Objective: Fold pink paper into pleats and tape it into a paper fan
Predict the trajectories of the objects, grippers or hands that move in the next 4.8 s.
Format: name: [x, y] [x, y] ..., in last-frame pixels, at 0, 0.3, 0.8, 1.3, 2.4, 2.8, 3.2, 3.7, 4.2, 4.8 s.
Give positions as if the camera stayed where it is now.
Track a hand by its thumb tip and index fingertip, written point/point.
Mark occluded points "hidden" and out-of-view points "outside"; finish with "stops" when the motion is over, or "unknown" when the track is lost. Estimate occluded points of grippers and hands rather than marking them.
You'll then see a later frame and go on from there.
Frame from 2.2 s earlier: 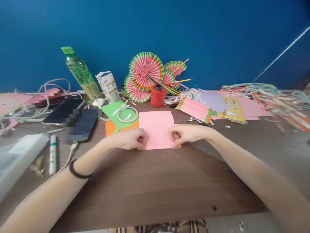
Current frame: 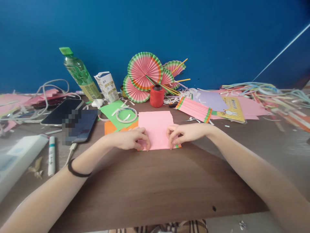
pink paper sheet with green and orange borders: [157, 130] [157, 130] [157, 130] [157, 130] [157, 130] [158, 129] [157, 125] [156, 124] [155, 124] [159, 153]
left hand: [142, 149]/[147, 151] [142, 150]/[147, 152] [142, 150]/[147, 152] [143, 149]/[146, 152] [140, 148]/[143, 151] [143, 147]/[142, 147] [141, 134]/[142, 136] [141, 131]/[140, 134] [140, 125]/[138, 126] [139, 119]/[138, 119]
right hand: [174, 145]/[171, 152] [180, 147]/[172, 150] [180, 152]/[172, 150] [178, 148]/[173, 151] [182, 146]/[178, 148] [181, 148]/[179, 146] [184, 136]/[176, 139] [181, 134]/[175, 135] [179, 122]/[177, 125] [173, 117]/[172, 117]

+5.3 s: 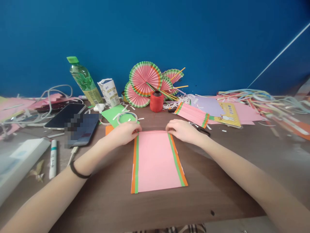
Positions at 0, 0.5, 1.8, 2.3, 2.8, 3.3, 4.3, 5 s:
pink paper sheet with green and orange borders: [156, 160] [155, 159] [158, 161] [158, 161] [157, 160] [157, 161] [160, 154] [157, 108]
left hand: [137, 132]/[139, 134] [136, 132]/[138, 135] [135, 137]/[138, 142] [139, 142]/[142, 140] [141, 143]/[148, 133] [139, 140]/[141, 140] [143, 129]/[141, 132] [136, 115]/[140, 112]
right hand: [169, 131]/[167, 133] [171, 131]/[170, 133] [173, 134]/[171, 138] [174, 140]/[168, 139] [169, 142]/[159, 134] [170, 139]/[163, 134] [169, 126]/[167, 127] [177, 115]/[174, 117]

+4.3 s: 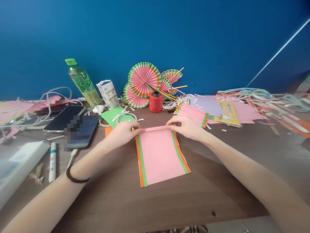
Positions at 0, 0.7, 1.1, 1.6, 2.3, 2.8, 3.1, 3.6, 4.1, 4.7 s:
pink paper sheet with green and orange borders: [160, 155] [156, 109] [156, 124] [156, 127] stops
left hand: [142, 130]/[140, 133] [135, 117]/[139, 114] [140, 133]/[140, 135] [144, 138]/[141, 139] [144, 141]/[142, 141] [143, 141]/[142, 141] [143, 141]/[142, 141] [142, 140]/[153, 141] [143, 140]/[157, 143] [144, 140]/[156, 143]
right hand: [168, 126]/[167, 128] [176, 116]/[174, 118] [170, 131]/[172, 132] [170, 136]/[172, 138] [170, 140]/[173, 140] [170, 141]/[173, 140] [170, 141]/[173, 139] [170, 140]/[168, 140] [172, 139]/[158, 141] [168, 140]/[159, 144]

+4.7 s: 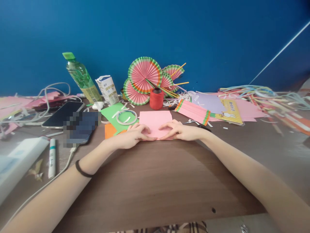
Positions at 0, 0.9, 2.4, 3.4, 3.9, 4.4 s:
pink paper sheet with green and orange borders: [156, 126] [157, 125] [155, 122] [159, 146] [158, 151] [157, 152]
left hand: [143, 138]/[156, 140] [142, 138]/[150, 141] [137, 131]/[138, 133] [132, 108]/[134, 111] [138, 129]/[138, 131] [136, 130]/[138, 132]
right hand: [169, 138]/[160, 141] [172, 138]/[164, 141] [178, 135]/[174, 136] [182, 108]/[180, 106] [171, 127]/[167, 129] [169, 128]/[167, 130]

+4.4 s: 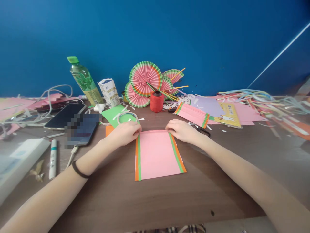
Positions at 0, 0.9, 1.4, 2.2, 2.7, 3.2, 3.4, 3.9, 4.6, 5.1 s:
pink paper sheet with green and orange borders: [157, 153] [157, 154] [157, 155] [158, 155] [158, 155] [158, 155] [156, 154] [154, 154] [156, 147] [157, 117]
left hand: [136, 131]/[138, 134] [136, 132]/[138, 135] [134, 136]/[138, 139] [141, 142]/[150, 133] [140, 141]/[146, 133] [141, 134]/[144, 136] [141, 133]/[146, 133] [143, 130]/[146, 131] [141, 129]/[141, 133] [140, 125]/[140, 126]
right hand: [169, 130]/[167, 132] [172, 131]/[170, 134] [173, 132]/[170, 135] [167, 140]/[156, 133] [170, 137]/[164, 133] [165, 135]/[162, 133] [163, 133]/[160, 130] [165, 131]/[159, 128] [167, 125]/[167, 128] [172, 122]/[171, 124]

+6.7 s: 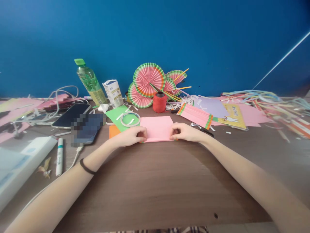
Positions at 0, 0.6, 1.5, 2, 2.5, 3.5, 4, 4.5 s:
left hand: [146, 140]/[143, 141] [146, 141]/[143, 141] [146, 141]/[143, 141] [146, 139]/[157, 140] [147, 141]/[158, 143] [146, 140]/[156, 142] [146, 135]/[148, 138] [145, 119]/[146, 121]
right hand: [170, 139]/[172, 138] [170, 140]/[172, 138] [170, 140]/[172, 138] [169, 140]/[162, 138] [168, 140]/[162, 143] [171, 140]/[164, 142] [171, 137]/[168, 136] [175, 122]/[173, 125]

